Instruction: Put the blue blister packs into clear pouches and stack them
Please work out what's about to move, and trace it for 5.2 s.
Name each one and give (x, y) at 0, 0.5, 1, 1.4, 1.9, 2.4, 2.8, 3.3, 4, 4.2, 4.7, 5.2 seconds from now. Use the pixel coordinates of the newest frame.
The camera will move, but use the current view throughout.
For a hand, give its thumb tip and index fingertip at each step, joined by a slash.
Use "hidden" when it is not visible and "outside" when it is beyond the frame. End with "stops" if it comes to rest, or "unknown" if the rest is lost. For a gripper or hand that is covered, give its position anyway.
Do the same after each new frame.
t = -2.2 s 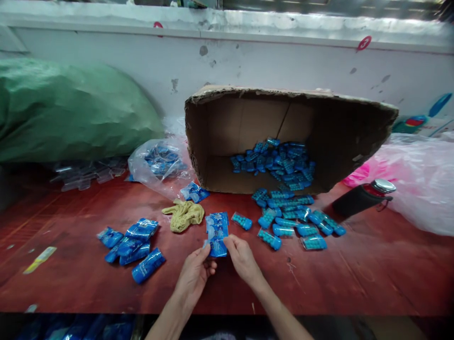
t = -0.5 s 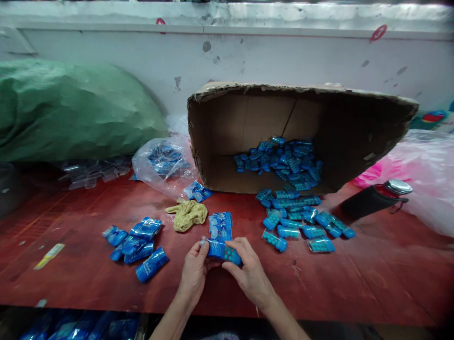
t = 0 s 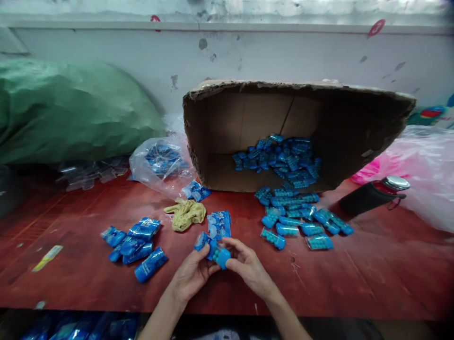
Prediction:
blue printed pouch: (206, 245) (219, 250) (217, 253) (215, 252) (216, 246) (213, 250) (212, 255) (211, 255) (206, 257) (158, 244) (138, 244) (138, 244)
blue blister pack: (219, 254) (223, 259) (223, 257) (221, 255) (219, 249) (217, 252) (215, 257) (215, 259) (210, 259) (160, 245) (140, 245) (140, 245)
left hand: (211, 246)/(215, 241) (222, 255)/(226, 249) (224, 252)/(228, 247) (224, 255)/(229, 249) (218, 249)/(230, 250) (222, 258)/(228, 262) (216, 256)/(218, 248) (217, 257)/(223, 250) (210, 257)/(215, 259) (157, 248)/(166, 250) (191, 243)/(189, 237) (216, 242)/(212, 239)
right hand: (227, 261)/(221, 240) (227, 278)/(220, 238) (227, 262)/(221, 239) (228, 263)/(225, 239) (227, 258)/(224, 238) (224, 253)/(220, 244) (221, 269)/(220, 243) (219, 279)/(217, 246) (211, 275)/(208, 254) (206, 258)/(204, 244) unknown

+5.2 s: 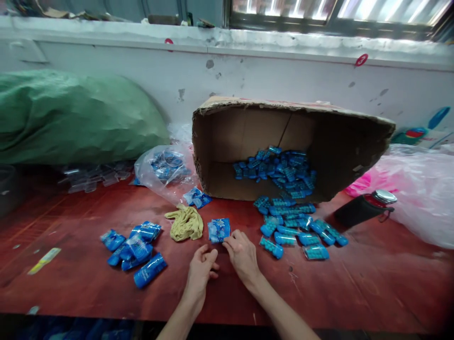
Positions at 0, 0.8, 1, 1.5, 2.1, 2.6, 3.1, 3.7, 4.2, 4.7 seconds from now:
blue printed pouch: (219, 230) (218, 251) (220, 250) (219, 257) (227, 256) (221, 255) (223, 256) (227, 263) (228, 258) (222, 265)
left hand: (216, 248)/(211, 246) (220, 247)/(219, 253) (221, 249)/(219, 254) (219, 248)/(219, 258) (191, 221)/(191, 221) (220, 250)/(218, 253) (221, 252)/(220, 254) (224, 254)/(223, 259) (224, 255)/(222, 258) (217, 255)/(216, 266)
right hand: (225, 243)/(222, 247) (221, 248)/(218, 254) (224, 248)/(222, 254) (222, 251)/(224, 261) (232, 245)/(234, 255) (226, 249)/(226, 255) (224, 252)/(224, 258) (228, 255)/(226, 261) (229, 249)/(229, 265) (266, 250)/(265, 243)

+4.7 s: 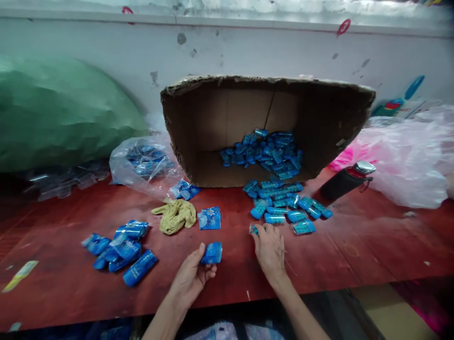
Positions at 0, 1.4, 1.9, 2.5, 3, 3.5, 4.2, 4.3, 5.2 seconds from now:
blue printed pouch: (211, 253) (207, 250) (209, 249) (204, 246) (208, 248) (212, 249) (206, 245) (206, 246) (214, 250)
blue blister pack: (256, 230) (228, 250) (225, 250) (229, 247) (231, 250) (228, 251) (220, 250) (219, 250) (220, 259)
left hand: (208, 244)/(208, 254) (198, 239)/(201, 246) (201, 239)/(203, 246) (198, 238)/(199, 242) (201, 238)/(202, 242) (204, 238)/(205, 244) (211, 244)/(211, 242) (211, 244)/(212, 243) (215, 249)/(222, 244)
right hand: (257, 232)/(256, 226) (221, 254)/(222, 246) (221, 250)/(221, 243) (226, 249)/(226, 243) (228, 249)/(226, 248) (225, 250)/(223, 247) (225, 258)/(224, 238) (224, 256)/(224, 239) (220, 280)/(222, 231)

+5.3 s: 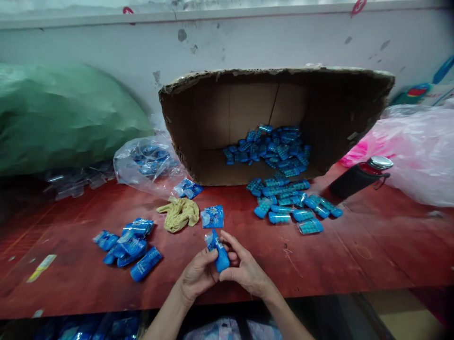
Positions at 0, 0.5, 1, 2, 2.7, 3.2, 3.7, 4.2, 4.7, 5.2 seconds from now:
blue printed pouch: (217, 248) (217, 247) (214, 247) (215, 248) (212, 250) (214, 251) (213, 250) (214, 252) (212, 256) (211, 257)
left hand: (218, 251)/(226, 246) (221, 249)/(228, 247) (217, 246)/(224, 245) (214, 247)/(228, 260) (214, 250)/(217, 245) (216, 249)/(221, 254) (214, 244)/(219, 257) (211, 242)/(211, 248) (211, 244)/(210, 256) (210, 244)/(216, 257)
right hand: (221, 281)/(219, 233) (223, 268)/(221, 233) (230, 247)/(221, 235) (225, 249)/(223, 241) (221, 265)/(219, 242) (226, 254)/(222, 243) (225, 251)/(222, 246) (224, 253)/(222, 248) (226, 257)/(218, 252) (220, 264)/(216, 256)

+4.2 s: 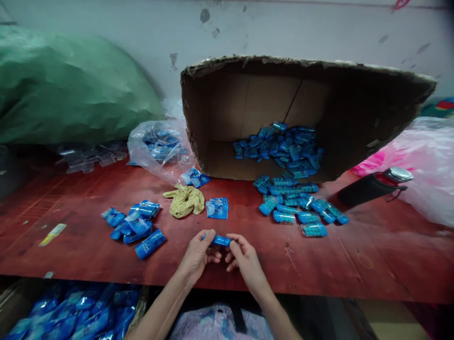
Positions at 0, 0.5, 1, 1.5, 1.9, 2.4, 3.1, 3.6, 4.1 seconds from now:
blue printed pouch: (218, 241) (215, 244) (214, 245) (216, 244) (220, 239) (219, 237) (217, 238) (210, 239) (206, 239)
blue blister pack: (221, 242) (219, 245) (219, 247) (220, 245) (222, 242) (220, 241) (219, 241) (212, 243) (209, 243)
left hand: (216, 231)/(215, 237) (216, 233)/(212, 244) (215, 233)/(219, 246) (217, 238)/(213, 232) (219, 246)/(221, 248) (214, 246)/(216, 253) (213, 252)/(216, 262) (212, 235)/(213, 237) (208, 237)/(211, 240)
right hand: (228, 243)/(225, 238) (229, 247)/(222, 241) (223, 253)/(220, 245) (225, 249)/(223, 246) (227, 250)/(221, 244) (224, 252)/(217, 243) (226, 253)/(218, 251) (223, 256)/(217, 245) (213, 245)/(211, 238)

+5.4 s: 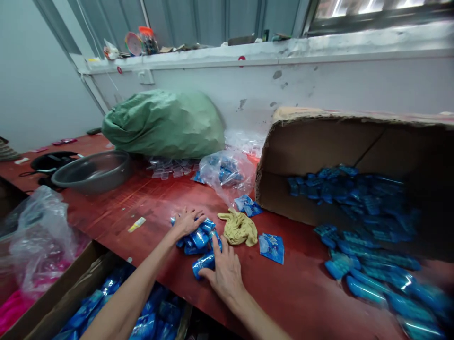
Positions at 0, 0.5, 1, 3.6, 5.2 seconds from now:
pile of blue pouched packs: (199, 241) (157, 276) hidden hidden hidden
heap of blue blister packs: (351, 196) (351, 196) (351, 196) (351, 196) (313, 187)
right hand: (203, 271)/(213, 236) (163, 315)/(172, 259) (220, 259)/(215, 265) unknown

